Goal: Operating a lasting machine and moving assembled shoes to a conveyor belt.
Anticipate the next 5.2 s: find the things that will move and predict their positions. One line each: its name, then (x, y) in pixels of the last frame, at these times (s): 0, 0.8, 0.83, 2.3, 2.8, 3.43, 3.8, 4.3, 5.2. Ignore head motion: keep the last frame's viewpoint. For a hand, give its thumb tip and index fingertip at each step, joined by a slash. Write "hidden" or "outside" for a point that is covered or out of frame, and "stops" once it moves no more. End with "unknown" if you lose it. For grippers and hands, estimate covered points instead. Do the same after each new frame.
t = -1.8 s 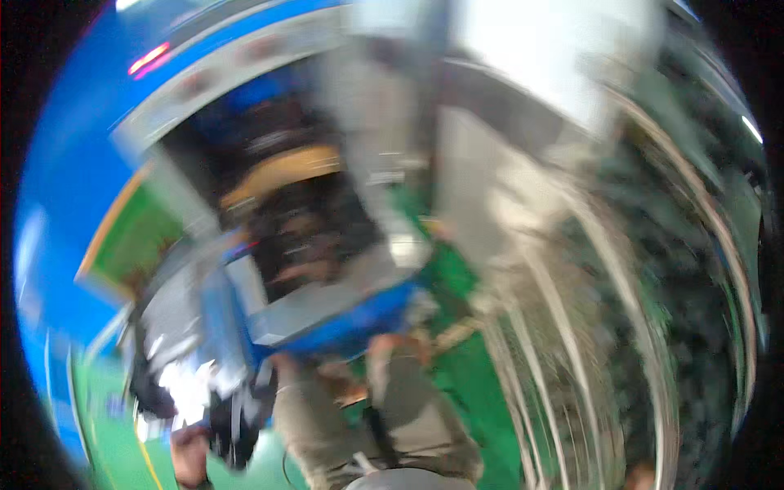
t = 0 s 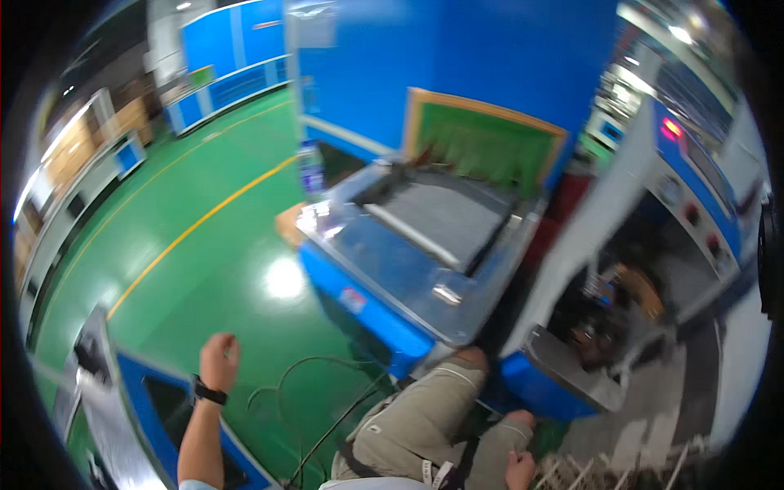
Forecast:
left hand: (236, 344)/(232, 339) (432, 423)/(443, 403) (433, 421)/(443, 403) outside/(482, 483) (504, 477)/(504, 476) (503, 478)/(501, 474) (475, 474)/(468, 473) (490, 453)/(480, 457) (472, 464)/(463, 464)
right hand: (511, 453)/(522, 451) outside outside outside outside (578, 436)/(585, 420) (556, 437)/(560, 420) (558, 443)/(563, 431) (609, 428)/(617, 415)

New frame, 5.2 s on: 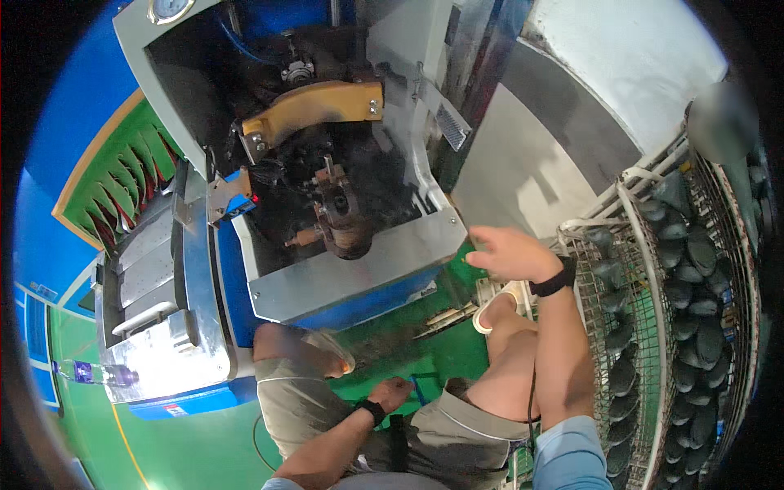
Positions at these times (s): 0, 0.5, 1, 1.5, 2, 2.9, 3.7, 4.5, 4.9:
black sneaker with white markings: hidden (154, 193) (154, 193) (154, 193) (164, 185) (201, 353) (381, 424) (376, 408) (399, 413)
left hand: (410, 386)/(406, 389) (411, 382)/(404, 385) (412, 381)/(407, 381) (174, 288)/(190, 294) (175, 184)/(157, 190) (192, 374)/(193, 354) (369, 431)/(355, 432) (301, 430)/(314, 424) (327, 402)/(339, 399)
right hand: (473, 257)/(471, 230) (463, 237)/(454, 228) (451, 245)/(455, 194) (489, 275)/(481, 250) (456, 339)/(444, 321) (345, 414)/(342, 351) (382, 449)/(390, 391) (429, 406)/(431, 385) (428, 415)/(428, 396)

